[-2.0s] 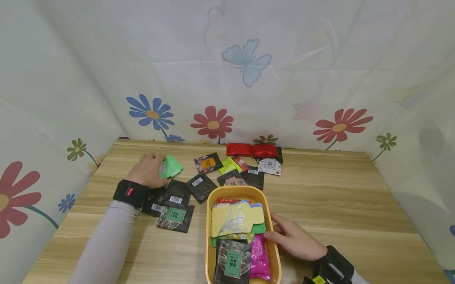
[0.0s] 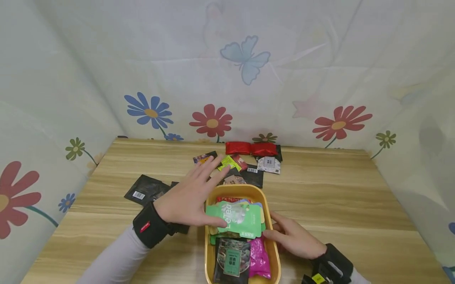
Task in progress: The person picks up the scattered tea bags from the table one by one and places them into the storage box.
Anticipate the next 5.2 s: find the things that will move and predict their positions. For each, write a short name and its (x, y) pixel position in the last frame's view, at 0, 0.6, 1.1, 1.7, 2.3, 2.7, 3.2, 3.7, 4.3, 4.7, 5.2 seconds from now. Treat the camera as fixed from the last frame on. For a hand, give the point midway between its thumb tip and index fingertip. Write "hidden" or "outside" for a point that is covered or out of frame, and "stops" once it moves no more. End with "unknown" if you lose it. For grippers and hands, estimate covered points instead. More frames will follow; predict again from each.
black tea bag with barcode: (144, 190) (144, 190) (144, 191) (142, 188) (130, 179) (176, 203) (225, 243) (227, 254) stops
left hand: (232, 192) (192, 186) (163, 192) (153, 188) (142, 179) (188, 202) (240, 244) (243, 249) (191, 194) (191, 192) (184, 189)

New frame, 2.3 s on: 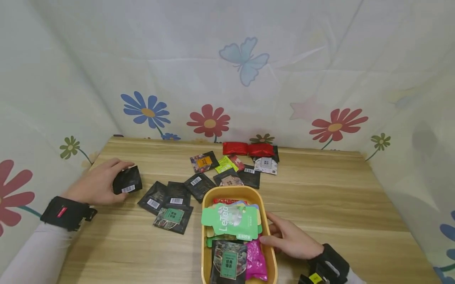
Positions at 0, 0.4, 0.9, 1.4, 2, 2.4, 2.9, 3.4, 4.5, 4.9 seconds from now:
black tea bag with barcode: (127, 181) (174, 207) (223, 249) (225, 261) stops
black tea bag with barcode: (178, 195) (178, 195) (178, 195) (178, 195) (178, 195) (178, 195) (172, 194) (167, 185) (232, 266) (235, 270)
left hand: (139, 179) (185, 203) (237, 246) (240, 250) (188, 194) (188, 193) (181, 189) (178, 181) (239, 257) (211, 216)

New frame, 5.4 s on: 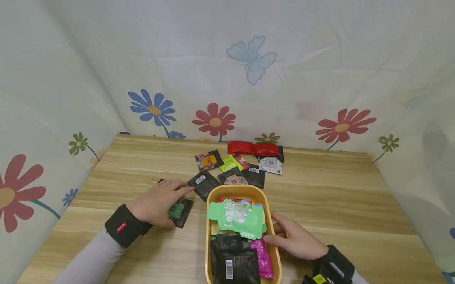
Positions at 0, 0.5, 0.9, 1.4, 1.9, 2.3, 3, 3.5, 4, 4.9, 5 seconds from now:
black tea bag with green label: (178, 211) (177, 209) (179, 208) (180, 209) (183, 202) (204, 222) (231, 257) stops
black tea bag with barcode: (158, 189) (158, 189) (158, 189) (158, 189) (158, 189) (158, 189) (158, 189) (158, 189) (167, 190) (192, 193) (200, 201)
left hand: (190, 205) (188, 207) (190, 205) (190, 207) (193, 201) (216, 220) (249, 256) (213, 196) (178, 187) (203, 191) (212, 199)

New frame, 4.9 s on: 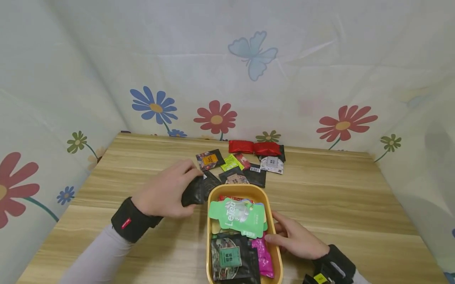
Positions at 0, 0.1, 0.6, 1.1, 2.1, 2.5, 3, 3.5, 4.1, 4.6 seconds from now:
black tea bag with barcode: (193, 192) (202, 200) (234, 248) (236, 257) (236, 257) (236, 257) (236, 257) (236, 257) hidden hidden
black tea bag with orange label: (210, 159) (210, 159) (210, 159) (210, 159) (213, 158) (213, 159) (212, 156) (237, 211) (232, 225) (232, 225)
left hand: (204, 191) (214, 198) (248, 244) (251, 248) (220, 157) (220, 155) (220, 155) (253, 212) (244, 195) (212, 170)

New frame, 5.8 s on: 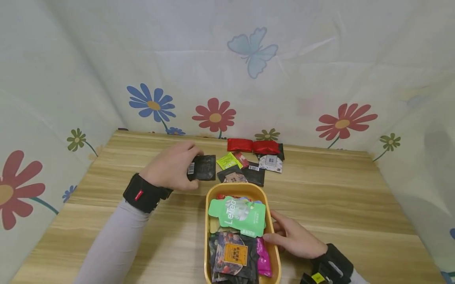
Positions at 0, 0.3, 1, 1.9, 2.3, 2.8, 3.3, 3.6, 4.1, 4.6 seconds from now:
black tea bag with barcode: (202, 167) (225, 196) (248, 251) (248, 265) stops
black tea bag with beige label: (233, 175) (233, 175) (233, 175) (233, 175) (234, 175) (226, 176) (211, 175) (212, 175) (210, 175) (219, 176)
left hand: (206, 170) (229, 196) (255, 249) (229, 168) (234, 183) (222, 180) (218, 174) (218, 174) (215, 173) (226, 178)

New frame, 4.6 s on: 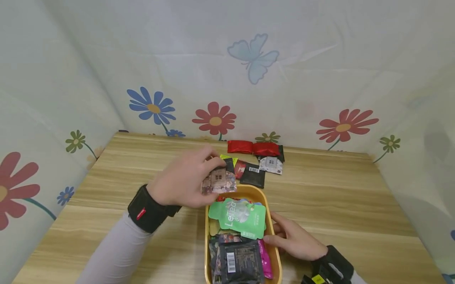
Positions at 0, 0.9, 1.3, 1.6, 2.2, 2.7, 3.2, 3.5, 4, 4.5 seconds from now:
black tea bag with beige label: (219, 178) (225, 248) stops
small yellow-green tea packet: (229, 159) (229, 159) (229, 159) (228, 166) (223, 167) (210, 178) (210, 181) (211, 180) (213, 174) (234, 205)
left hand: (225, 181) (237, 177) (230, 163) (233, 171) (222, 181) (216, 176) (216, 177) (216, 179) (221, 173) (247, 202)

